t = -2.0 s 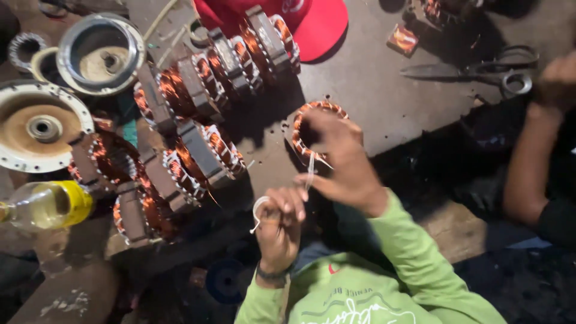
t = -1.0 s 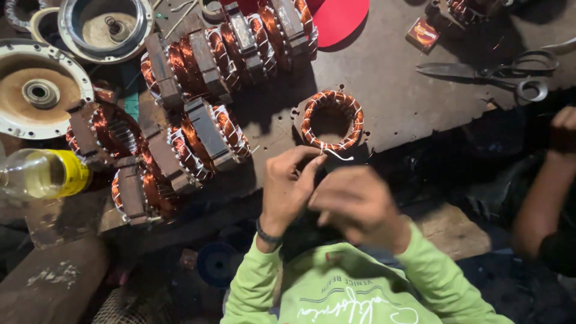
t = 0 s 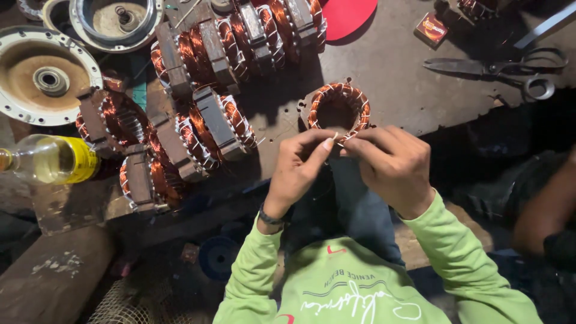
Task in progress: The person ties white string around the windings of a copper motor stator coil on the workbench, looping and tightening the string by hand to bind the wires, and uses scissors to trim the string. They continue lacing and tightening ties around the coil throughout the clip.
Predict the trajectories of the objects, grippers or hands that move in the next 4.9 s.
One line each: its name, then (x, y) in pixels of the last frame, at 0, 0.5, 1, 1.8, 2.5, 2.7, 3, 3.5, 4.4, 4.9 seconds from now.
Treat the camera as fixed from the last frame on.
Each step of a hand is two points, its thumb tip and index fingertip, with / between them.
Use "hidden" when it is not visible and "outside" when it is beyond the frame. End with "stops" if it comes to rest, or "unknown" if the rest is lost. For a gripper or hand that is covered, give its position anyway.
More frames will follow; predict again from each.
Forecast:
large metal scissors: (497, 70) (497, 70) (497, 70) (497, 70) (497, 70) (497, 70) (497, 70) (497, 70) (499, 84) (503, 77)
white string: (338, 138) (333, 137) (331, 135) (332, 145) (337, 140) (341, 132) (339, 139) (330, 140) (331, 151) hidden
left hand: (327, 141)/(336, 135) (332, 141)/(331, 141) (331, 143)/(328, 131) (317, 151)/(319, 150) (340, 147)/(345, 131) (338, 136)/(339, 132) (330, 140)/(336, 135) (320, 148)/(325, 140) (312, 182)/(318, 163) (340, 153)/(351, 130)
right hand: (356, 148)/(350, 139) (339, 129)/(338, 121) (330, 122)/(334, 121) (344, 127)/(349, 121) (346, 127)/(342, 122) (346, 123)/(342, 119) (332, 122)/(330, 110) (351, 121)/(350, 113) (476, 89)/(475, 76) (552, 108)/(549, 83)

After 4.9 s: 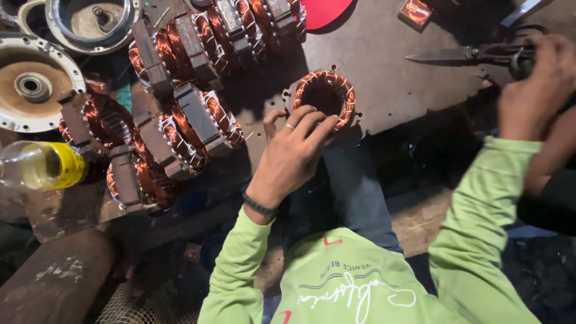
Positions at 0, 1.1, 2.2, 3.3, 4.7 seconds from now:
copper-wound motor stator: (324, 101) (324, 101) (324, 101) (324, 101) (136, 55)
large metal scissors: (486, 56) (413, 156) (322, 170) (418, 62) (421, 48)
white string: hidden (307, 135) (301, 141) (318, 184) (319, 197)
left hand: (326, 140)/(334, 116) (301, 137)/(298, 132) (295, 143)/(296, 145) (313, 187)/(312, 185) (313, 203)/(315, 197)
right hand: (536, 83)/(531, 58) (394, 196)/(391, 184) (354, 208)/(340, 212) (422, 100)/(425, 87) (169, 63)/(145, 32)

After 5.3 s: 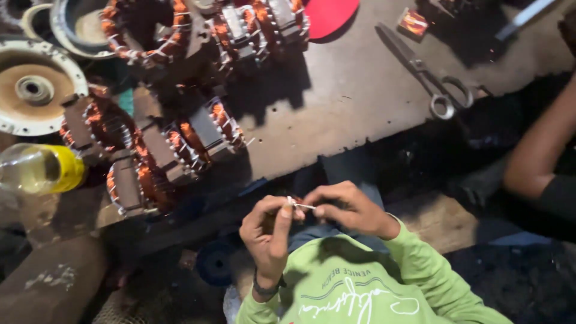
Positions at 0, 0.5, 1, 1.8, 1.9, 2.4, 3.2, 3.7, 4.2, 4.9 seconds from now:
copper-wound motor stator: (209, 128) (209, 128) (209, 128) (209, 128) (209, 128) (209, 128) (209, 128) (247, 128) (331, 109) (335, 108)
white string: (300, 204) (325, 192) (308, 209) (273, 234) (266, 227) (261, 225) (262, 185) (234, 197) stops
left hand: (287, 208)/(292, 205) (299, 202)/(294, 185) (311, 207)/(312, 200) (262, 227)/(266, 223) (252, 227)/(256, 222) (243, 222)/(248, 215) (236, 196)/(238, 190) (239, 222)/(240, 219) (302, 197)/(317, 170) (324, 151)/(328, 129)
right hand: (316, 216)/(304, 203) (344, 194)/(336, 190) (329, 204)/(330, 200) (277, 207)/(273, 199) (271, 203)/(266, 184) (261, 178)/(250, 138) (262, 168)/(258, 141) (273, 127)/(266, 116) (390, 111)/(386, 91) (333, 150)/(365, 113)

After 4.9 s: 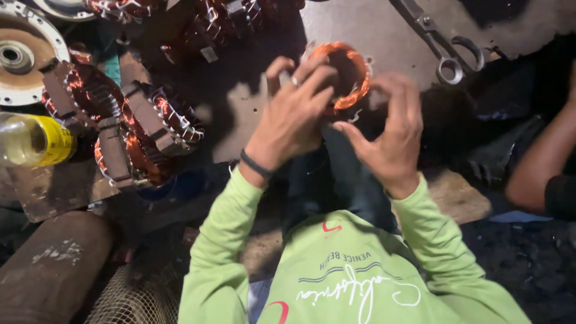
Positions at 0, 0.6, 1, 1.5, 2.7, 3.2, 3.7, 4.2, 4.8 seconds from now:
copper-wound motor stator: (337, 77) (331, 87) (328, 84) (332, 84) (357, 83) (364, 86) stops
left hand: (323, 125)/(329, 101) (286, 136)/(289, 124) (317, 124)/(330, 105) (304, 109)/(304, 87) (327, 135)/(341, 123) (312, 152)/(312, 138) (320, 126)/(317, 111) (308, 130)/(319, 110) (311, 126)/(315, 114)
right hand: (333, 124)/(368, 83) (348, 136)/(356, 134) (336, 135)/(351, 99) (341, 137)/(343, 137) (340, 171)/(345, 167) (350, 150)/(348, 141) (399, 178)/(399, 175) (385, 153)/(387, 153) (336, 125)/(336, 117)

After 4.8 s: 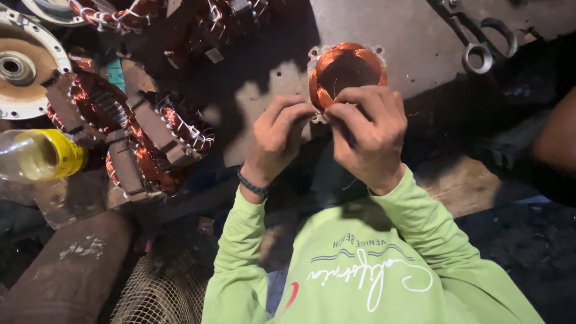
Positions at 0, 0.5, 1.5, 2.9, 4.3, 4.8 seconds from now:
left hand: (308, 119)/(311, 107) (323, 131)/(335, 115) (316, 116)/(312, 112) (325, 138)/(349, 100) (324, 128)/(325, 107) (326, 128)/(329, 102)
right hand: (333, 117)/(331, 109) (354, 126)/(350, 118) (360, 138)/(353, 128) (364, 129)/(359, 83) (346, 132)/(334, 109) (344, 130)/(339, 102)

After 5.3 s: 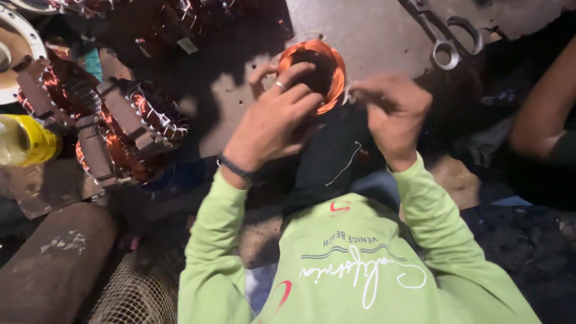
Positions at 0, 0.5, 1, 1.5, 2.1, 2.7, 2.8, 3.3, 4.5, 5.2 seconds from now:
copper-wound motor stator: (311, 76) (306, 81) (306, 81) (307, 84) (301, 79) (305, 81) (306, 80) (298, 72) (298, 80) (298, 80)
left hand: (321, 123)/(320, 95) (319, 120)/(317, 96) (330, 120)/(319, 99) (308, 133)/(317, 97) (292, 128)/(288, 102) (290, 127)/(287, 105) (284, 126)/(290, 106) (307, 138)/(310, 96) (315, 125)/(323, 111) (283, 80)/(302, 31)
right hand: (361, 96)/(358, 83) (370, 129)/(377, 109) (418, 94)/(410, 95) (333, 123)/(344, 107) (322, 113)/(304, 101) (313, 121)/(301, 109) (309, 124)/(300, 108) (337, 106)/(337, 64) (342, 136)/(340, 124) (319, 108)/(308, 102)

